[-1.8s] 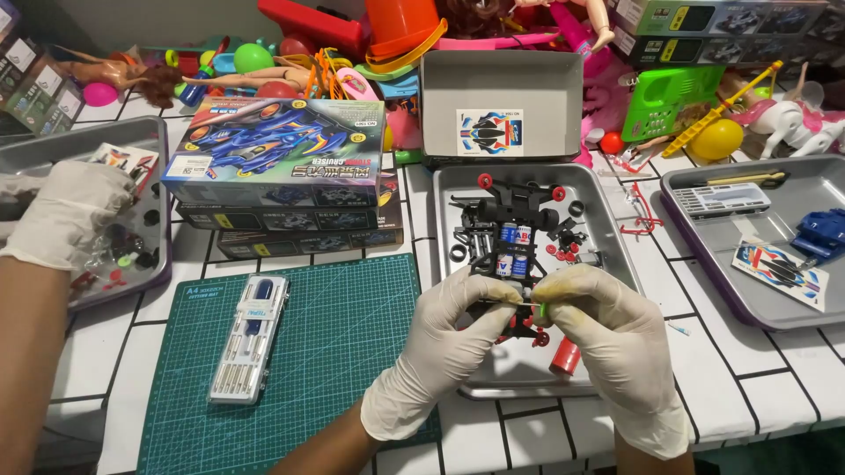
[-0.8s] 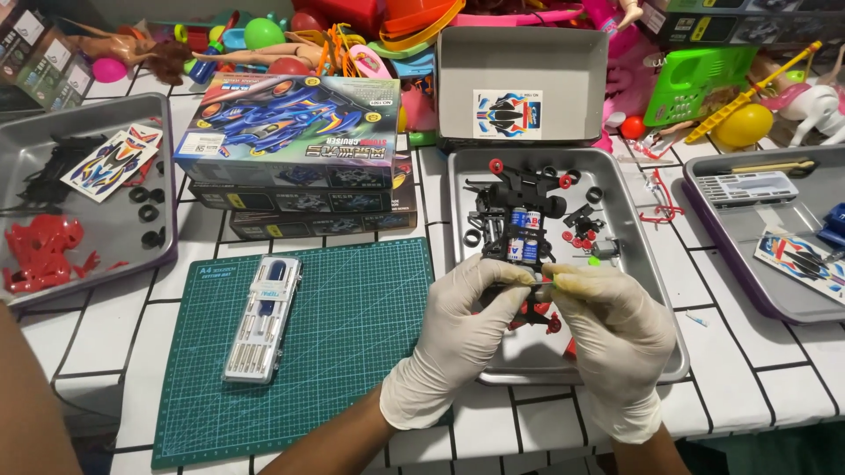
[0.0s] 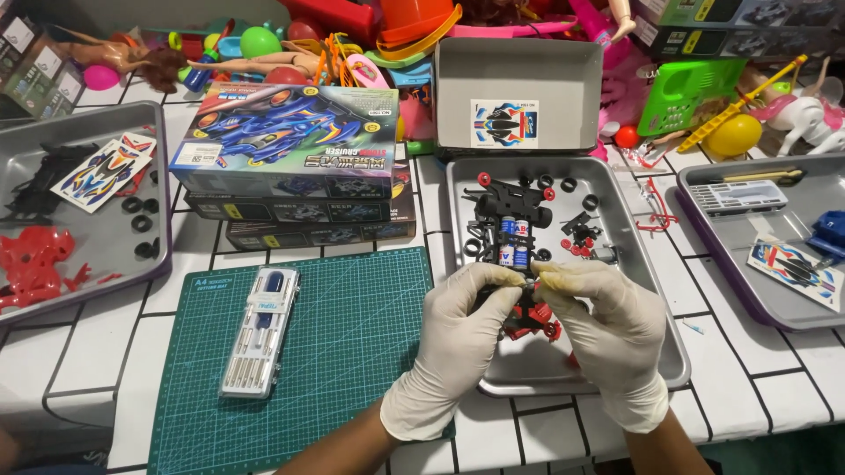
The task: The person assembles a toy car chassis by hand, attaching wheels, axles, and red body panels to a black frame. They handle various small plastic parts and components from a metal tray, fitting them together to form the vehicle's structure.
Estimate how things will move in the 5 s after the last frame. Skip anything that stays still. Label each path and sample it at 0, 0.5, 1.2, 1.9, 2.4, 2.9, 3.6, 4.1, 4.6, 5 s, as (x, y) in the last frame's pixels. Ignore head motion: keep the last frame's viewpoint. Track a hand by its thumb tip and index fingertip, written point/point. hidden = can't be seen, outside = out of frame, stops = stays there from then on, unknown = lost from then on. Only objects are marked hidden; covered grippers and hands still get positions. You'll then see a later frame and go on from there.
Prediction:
black toy car chassis with batteries: (514, 248) (513, 243) (550, 261) (556, 270) (546, 252) (568, 273) (559, 269) (566, 275) (566, 273) (552, 263)
metal axle with green gear: (529, 281) (529, 284) (558, 315) (563, 323) (555, 303) (572, 335) (572, 326) (576, 336) (567, 329) (560, 320)
left hand: (514, 289)/(519, 286) (515, 288)/(522, 283) (540, 315)/(544, 307) (542, 318)/(551, 313) (537, 308)/(544, 298) (552, 329)/(559, 325) (543, 320)/(556, 319) (554, 328)/(560, 323) (552, 328)/(560, 323) (544, 319)/(554, 313)
right hand: (539, 293)/(553, 286) (543, 295)/(555, 271) (575, 315)/(572, 304) (563, 322)/(572, 326) (586, 316)/(570, 287) (592, 330)/(578, 323) (569, 339)/(583, 285) (595, 346)/(617, 311) (574, 350)/(619, 293) (561, 356)/(610, 293)

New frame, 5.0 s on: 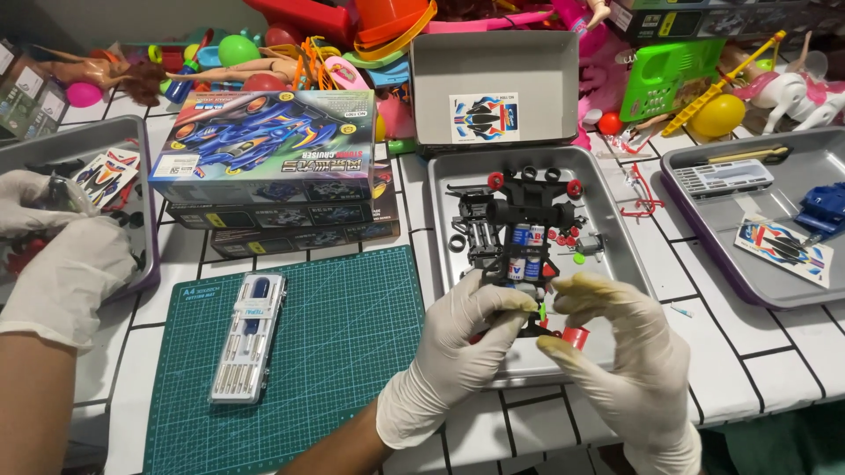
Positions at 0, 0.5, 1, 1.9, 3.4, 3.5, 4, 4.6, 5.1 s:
black toy car chassis with batteries: (526, 255) (514, 243) (511, 245) (536, 259) (552, 266) (549, 267) (543, 260) (552, 263) (551, 256)
metal axle with green gear: (536, 311) (517, 295) (522, 302) (532, 318) (539, 318) (537, 318) (534, 313) (540, 312) (536, 306)
left hand: (521, 310)/(529, 304) (509, 297)/(517, 291) (507, 307)/(518, 296) (520, 321)/(499, 262) (515, 307)/(497, 273) (513, 306)/(494, 274) (510, 303)/(488, 275) (511, 302)/(510, 285) (503, 301)/(501, 276)
right hand: (540, 347)/(584, 281) (559, 311)/(546, 287) (547, 305)/(546, 298) (558, 320)/(560, 272) (563, 297)/(551, 273) (560, 297)/(545, 273) (552, 313)/(543, 272) (554, 314)/(552, 263) (575, 304)/(557, 272)

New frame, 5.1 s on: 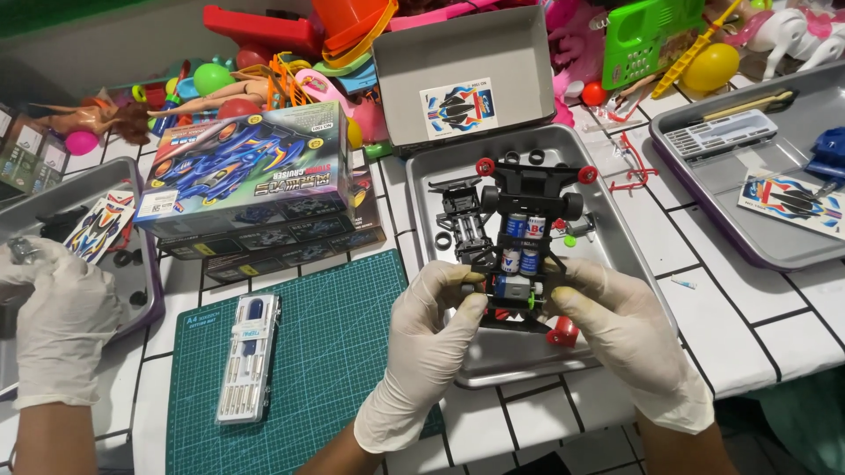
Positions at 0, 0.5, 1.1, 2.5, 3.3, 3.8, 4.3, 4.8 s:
black toy car chassis with batteries: (524, 247) (531, 247) (530, 250) (533, 245) (531, 252) (525, 254) (476, 252) (454, 246)
metal axle with green gear: (515, 300) (519, 300) (517, 301) (523, 299) (522, 307) (517, 311) (482, 304) (471, 297)
black toy wheel: hidden hidden hidden hidden hidden hidden (551, 286) (577, 263)
left hand: (479, 298)/(474, 273) (487, 300)/(484, 279) (491, 302)/(470, 287) (485, 300)/(475, 286) (487, 297)/(478, 277) (490, 301)/(492, 255) (464, 281)/(464, 250) (448, 279)/(435, 231)
right hand: (555, 293)/(537, 261) (555, 297)/(545, 265) (552, 296)/(547, 273) (554, 289)/(554, 278) (549, 301)/(551, 286) (546, 304)/(542, 281) (574, 275)/(562, 245) (583, 280)/(575, 244)

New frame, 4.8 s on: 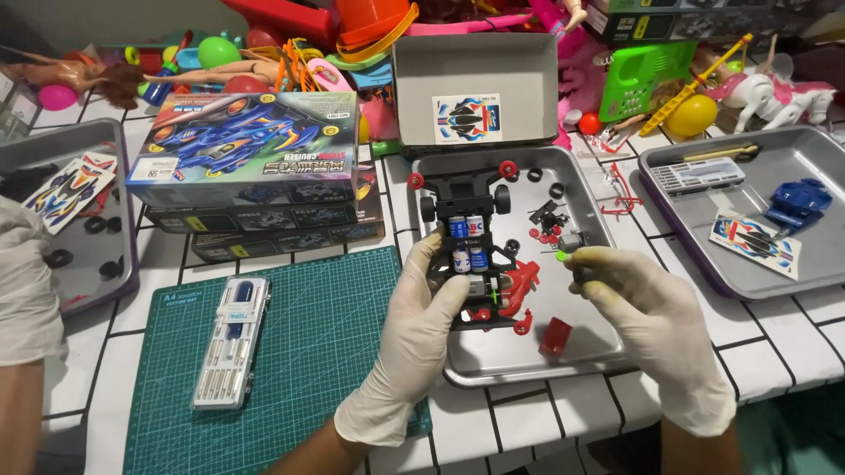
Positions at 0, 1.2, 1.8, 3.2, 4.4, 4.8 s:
black toy car chassis with batteries: (469, 245) (479, 257) (476, 257) (581, 286) (689, 187) (643, 184)
metal axle with green gear: (481, 297) (492, 304) (485, 306) (593, 338) hidden hidden
black toy wheel: (581, 274) (528, 298) (523, 298) (619, 323) (723, 225) (685, 206)
left hand: (463, 277)/(449, 230) (467, 289)/(457, 236) (466, 289)/(456, 236) (575, 329)/(545, 252) (676, 219)/(667, 164) (643, 217)/(617, 181)
right hand: (586, 291)/(580, 256) (536, 312)/(541, 283) (530, 309)/(532, 286) (622, 343)/(629, 326) (718, 249)/(758, 215) (665, 305)/(661, 238)

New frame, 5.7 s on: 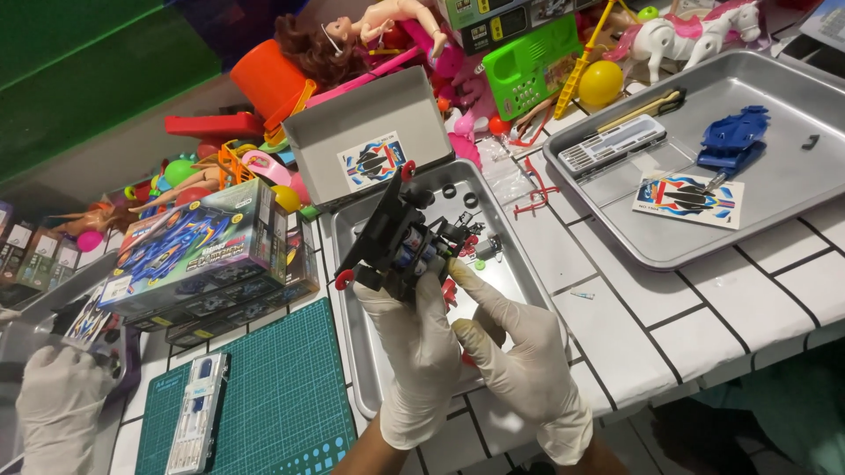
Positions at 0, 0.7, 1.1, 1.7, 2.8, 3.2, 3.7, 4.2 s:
black toy car chassis with batteries: (415, 248) (384, 288) (348, 313) (360, 312) (334, 394) (340, 344) (409, 330) (423, 326)
metal axle with green gear: hidden (430, 303) (395, 324) (399, 325) (378, 374) (371, 307) (436, 289) (450, 285)
black toy wheel: (457, 234) (441, 274) (399, 285) (401, 289) (357, 335) (348, 279) (409, 263) (418, 260)
left hand: (425, 279)/(388, 240) (404, 311)/(386, 283) (373, 331)/(362, 285) (371, 342)/(350, 288) (313, 374)/(333, 354) (295, 344)/(322, 332) (363, 355)/(371, 337) (384, 358)/(382, 326)
right hand: (456, 330)/(458, 267) (412, 367)/(447, 265) (368, 358)/(391, 271) (377, 363)/(388, 285) (375, 438)/(313, 338) (379, 398)/(390, 343) (423, 347)/(424, 315) (436, 341)/(432, 313)

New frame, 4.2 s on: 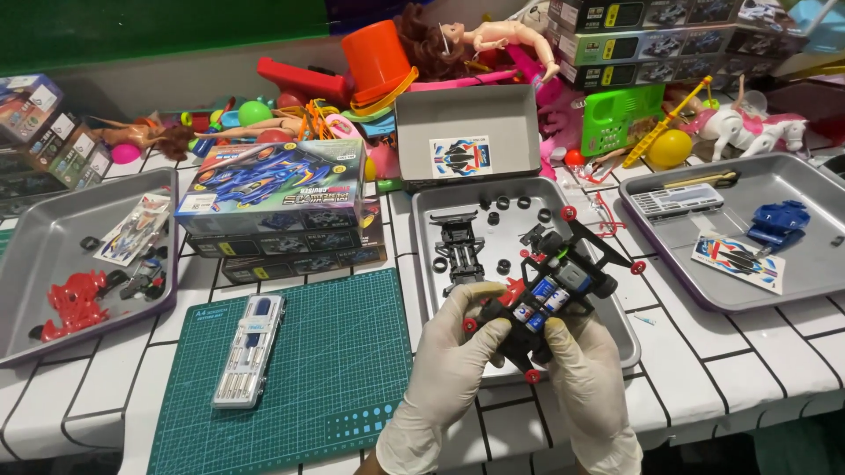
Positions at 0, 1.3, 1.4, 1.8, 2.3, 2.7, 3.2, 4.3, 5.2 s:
black toy car chassis with batteries: (541, 303) (566, 272) (598, 254) (667, 249) (659, 347) (688, 351) (668, 333) (610, 258) (646, 286)
metal axle with green gear: (581, 270) (601, 247) (637, 231) (721, 253) (709, 372) (723, 385) (695, 367) (621, 282) (653, 315)
black toy wheel: (552, 243) (578, 220) (618, 204) (723, 223) (718, 346) (746, 372) (719, 359) (640, 273) (678, 316)
left hand: (507, 322)/(505, 294) (529, 289)/(527, 250) (561, 264)/(564, 229) (632, 220)/(650, 210) (648, 302)/(666, 298) (690, 303)/(692, 286) (679, 280)/(653, 258) (607, 226)/(592, 217) (662, 255)/(661, 244)
right hand: (551, 319)/(535, 298) (661, 352)/(643, 311) (674, 351)/(659, 320) (750, 354)/(759, 330) (749, 400)/(743, 347) (732, 412)/(748, 390) (739, 407)/(768, 382) (731, 412)/(733, 402) (696, 344)/(694, 322)

